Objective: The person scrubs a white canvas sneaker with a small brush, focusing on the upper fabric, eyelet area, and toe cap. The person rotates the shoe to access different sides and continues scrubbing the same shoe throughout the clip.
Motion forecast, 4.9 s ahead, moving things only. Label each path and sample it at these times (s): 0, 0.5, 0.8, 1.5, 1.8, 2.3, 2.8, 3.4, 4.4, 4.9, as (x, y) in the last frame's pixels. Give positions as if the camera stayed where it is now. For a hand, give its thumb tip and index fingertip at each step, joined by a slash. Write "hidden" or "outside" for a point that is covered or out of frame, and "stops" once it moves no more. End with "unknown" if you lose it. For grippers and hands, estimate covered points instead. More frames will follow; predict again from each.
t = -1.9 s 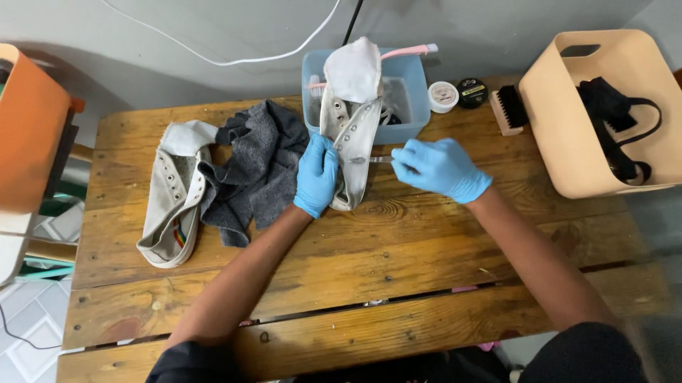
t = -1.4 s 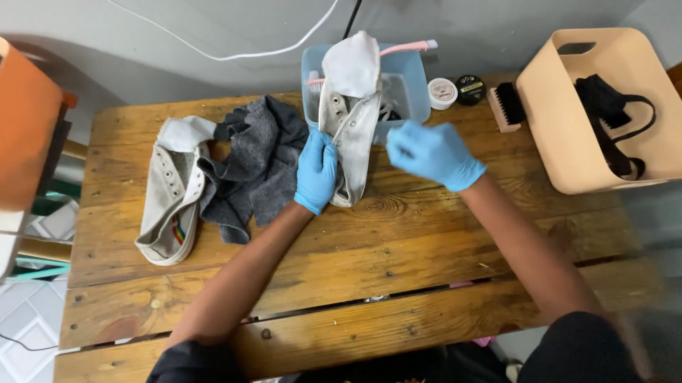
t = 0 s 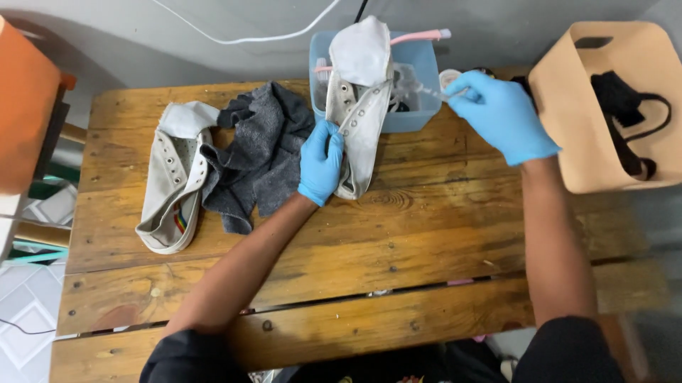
small clear-handled toothbrush: (437, 95) (411, 104) (416, 100) (410, 112) (406, 111) (393, 117) (398, 118) (384, 153) (395, 131) (386, 151)
right hand: (458, 103)/(453, 94) (421, 108)/(417, 100) (425, 111)/(421, 104) (425, 114)/(424, 104) (420, 114)/(420, 107) (406, 124)/(402, 116) (415, 126)/(411, 117) (395, 159)/(387, 151) (410, 136)/(406, 127) (401, 156)/(399, 148)

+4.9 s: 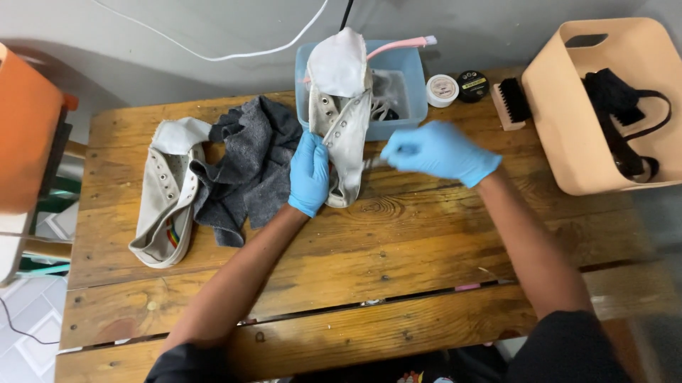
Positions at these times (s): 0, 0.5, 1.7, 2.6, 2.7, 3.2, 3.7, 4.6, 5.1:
small clear-handled toothbrush: (377, 162) (416, 79) (395, 106) (390, 106) (403, 93) (401, 95) (395, 115) (380, 127) (386, 114)
right hand: (392, 167)/(390, 159) (435, 84)/(439, 95) (407, 107)/(407, 103) (399, 107)/(398, 102) (415, 97)/(415, 91) (413, 98)/(412, 91) (407, 115)/(408, 105) (393, 126)/(395, 124) (397, 117)/(398, 115)

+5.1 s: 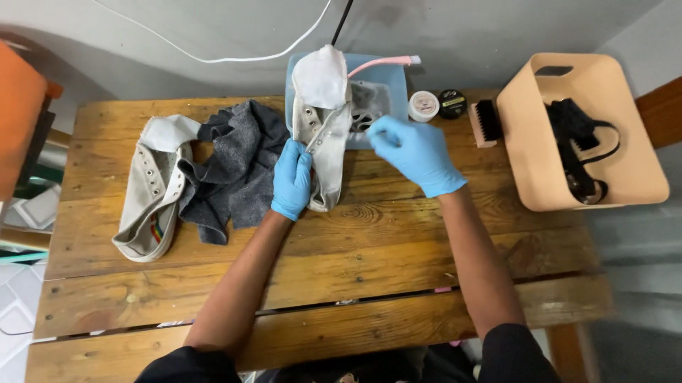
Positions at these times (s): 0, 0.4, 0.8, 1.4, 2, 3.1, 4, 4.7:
small clear-handled toothbrush: (362, 136) (356, 160) (361, 147) (352, 133) (355, 145) (350, 151) (357, 157) (361, 138)
right hand: (373, 140)/(374, 138) (369, 160)/(369, 153) (373, 146)/(374, 142) (361, 137)/(362, 138) (369, 143)/(373, 139) (361, 153)/(361, 147) (368, 156)/(369, 151) (370, 141)/(371, 136)

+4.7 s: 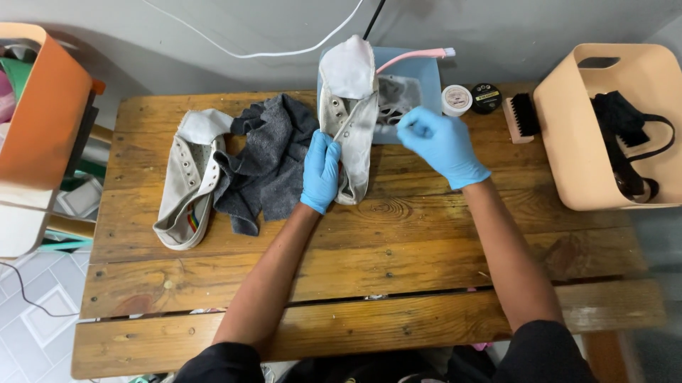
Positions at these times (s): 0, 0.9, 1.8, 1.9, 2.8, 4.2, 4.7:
small clear-handled toothbrush: (392, 129) (390, 130) (398, 131) (401, 116) (384, 125) (398, 99) (443, 120)
right hand: (401, 131)/(403, 127) (405, 135)/(405, 128) (410, 131)/(410, 127) (415, 119)/(417, 116) (397, 127)/(402, 125) (406, 99)/(408, 98) (462, 122)/(466, 117)

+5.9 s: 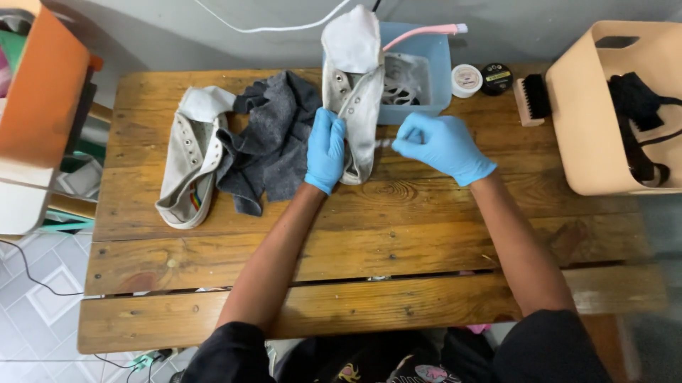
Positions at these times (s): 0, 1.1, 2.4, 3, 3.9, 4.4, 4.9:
small clear-handled toothbrush: (386, 144) (388, 129) (392, 128) (412, 99) (413, 110) (389, 129) (392, 133)
right hand: (398, 142)/(404, 136) (400, 129)/(409, 127) (401, 119)/(410, 124) (426, 106)/(431, 109) (422, 107)/(432, 114) (403, 130)/(412, 134) (402, 135)/(411, 136)

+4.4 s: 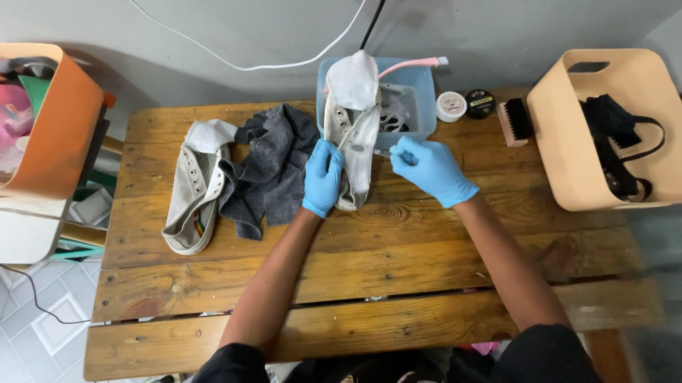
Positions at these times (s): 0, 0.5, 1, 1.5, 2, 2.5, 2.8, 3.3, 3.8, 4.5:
white canvas sneaker: (352, 130) (351, 129) (350, 128) (350, 130) (358, 89) (420, 70) (424, 59) (430, 74) (431, 80) (435, 83)
small clear-handled toothbrush: (382, 153) (385, 157) (390, 138) (392, 135) (395, 145) (430, 144) (422, 156) (441, 126) (466, 108) (454, 100)
left hand: (339, 149)/(336, 161) (337, 149)/(335, 158) (334, 149)/(334, 159) (334, 151)/(335, 162) (336, 109)/(332, 89) (396, 78)/(375, 97) (391, 68)/(376, 87) (400, 82)/(391, 90) (400, 88)/(388, 97) (391, 104)/(395, 100)
right hand: (395, 154)/(404, 158) (394, 159)/(403, 160) (399, 144)/(406, 144) (404, 142)/(406, 144) (412, 149)/(417, 147) (455, 138)/(461, 152) (438, 151)/(453, 161) (455, 120)/(463, 133) (482, 104)/(484, 110) (466, 123)/(479, 136)

